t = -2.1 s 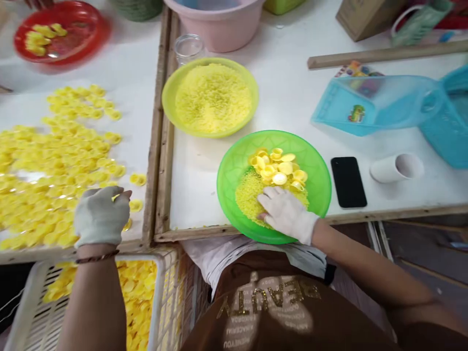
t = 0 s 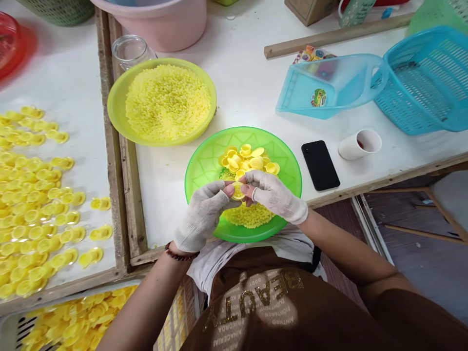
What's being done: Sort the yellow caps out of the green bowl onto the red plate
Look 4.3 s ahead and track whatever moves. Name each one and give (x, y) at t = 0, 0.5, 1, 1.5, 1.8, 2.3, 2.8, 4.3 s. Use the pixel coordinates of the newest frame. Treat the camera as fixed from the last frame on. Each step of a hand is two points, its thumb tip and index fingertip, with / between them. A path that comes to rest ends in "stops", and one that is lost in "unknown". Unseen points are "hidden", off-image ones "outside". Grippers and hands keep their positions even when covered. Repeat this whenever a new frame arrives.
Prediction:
yellow plastic cap: (238, 190) (226, 182) (233, 187) (172, 204) (140, 213) (91, 226) stops
left hand: (237, 187)/(241, 187) (221, 181)/(220, 180) (228, 185)/(225, 184) unknown
right hand: (239, 187)/(240, 185) (252, 207)/(251, 207) (250, 186)/(243, 187) (247, 216)/(245, 210) (235, 220)/(237, 211) (240, 186)/(247, 192) (259, 139)/(253, 159) (258, 136)/(252, 157)

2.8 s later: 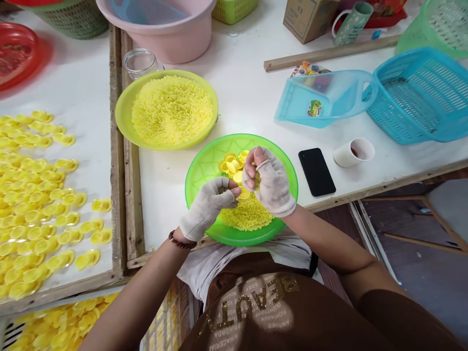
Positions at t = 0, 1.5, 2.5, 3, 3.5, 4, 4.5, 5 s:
yellow plastic cap: (244, 192) (241, 191) (233, 188) (230, 191) (154, 191) (93, 192) stops
yellow plastic cap: hidden hidden hidden hidden hidden hidden (238, 182) (243, 190)
left hand: (243, 191)/(236, 190) (240, 191)/(236, 186) (227, 189)/(225, 187) (213, 190)/(214, 190) unknown
right hand: (257, 145)/(252, 163) (256, 142)/(251, 162) (231, 189)/(236, 184) (248, 197)/(244, 197) (236, 214)/(235, 216) (225, 218)/(235, 218) (257, 142)/(251, 163) (259, 133)/(249, 155)

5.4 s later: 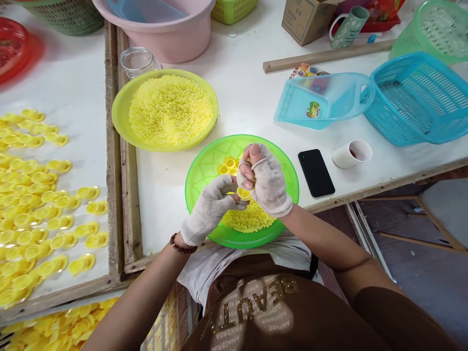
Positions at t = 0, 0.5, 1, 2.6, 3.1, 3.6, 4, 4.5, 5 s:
yellow plastic cap: (244, 193) (245, 192) (243, 190) (203, 192) (132, 188) (73, 184) stops
left hand: (244, 199)/(243, 185) (244, 197)/(244, 189) (240, 195)/(241, 188) (191, 193)/(196, 190) (57, 180)/(46, 190) (209, 175)/(213, 176) (220, 181)/(219, 184) (242, 192)/(238, 192) (233, 190)/(229, 186)
right hand: (252, 142)/(247, 161) (256, 142)/(248, 162) (243, 168)/(244, 177) (245, 206)/(244, 210) (242, 215)/(240, 216) (227, 219)/(234, 219) (247, 172)/(249, 183) (255, 145)/(248, 166) (261, 155)/(257, 171)

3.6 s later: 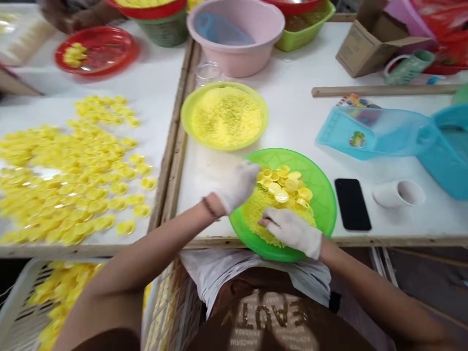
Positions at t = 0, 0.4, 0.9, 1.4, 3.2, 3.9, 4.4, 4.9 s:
yellow plastic cap: hidden hidden (269, 204) (265, 199) (148, 159) stops
yellow plastic cap: hidden hidden hidden hidden hidden (278, 192) (289, 203) (290, 203)
left hand: (251, 177)/(254, 179) (260, 185)/(258, 187) (286, 201)/(278, 200) (279, 196)/(271, 192) (266, 173)/(268, 174) (277, 190)/(270, 190) (286, 199)/(281, 199) (288, 203)/(280, 203)
right hand: (260, 222)/(266, 224) (294, 183)/(291, 194) (320, 160)/(302, 177) (319, 170)/(307, 184) (262, 213)/(263, 209) (319, 160)/(308, 179) stops

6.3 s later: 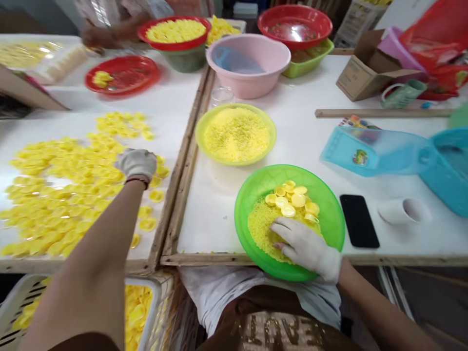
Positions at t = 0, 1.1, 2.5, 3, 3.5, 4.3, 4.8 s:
yellow plastic cap: hidden (286, 213) (195, 184) (172, 192) (153, 198) stops
yellow plastic cap: hidden hidden hidden hidden hidden (288, 199) (285, 215)
left hand: (158, 154)/(153, 160) (291, 210)/(285, 212) (191, 181)/(190, 183) unknown
right hand: (276, 242)/(270, 236) (318, 180)/(315, 196) (284, 231)/(282, 231) (277, 242)/(272, 239) (278, 224)/(285, 234) (297, 206)/(295, 207) (324, 184)/(312, 191)

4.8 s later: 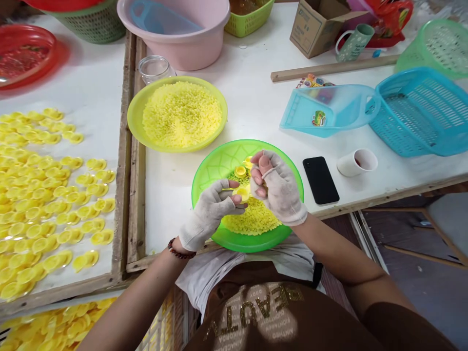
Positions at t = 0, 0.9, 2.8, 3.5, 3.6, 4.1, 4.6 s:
yellow plastic cap: (241, 195) (234, 194) (106, 220) stops
left hand: (244, 197)/(239, 186) (232, 188)/(235, 189) (219, 186)/(228, 182) (251, 199)/(248, 201) (251, 207)/(249, 206) (250, 200)/(253, 197) (234, 189)/(236, 184)
right hand: (261, 157)/(255, 165) (257, 188)/(257, 198) unknown

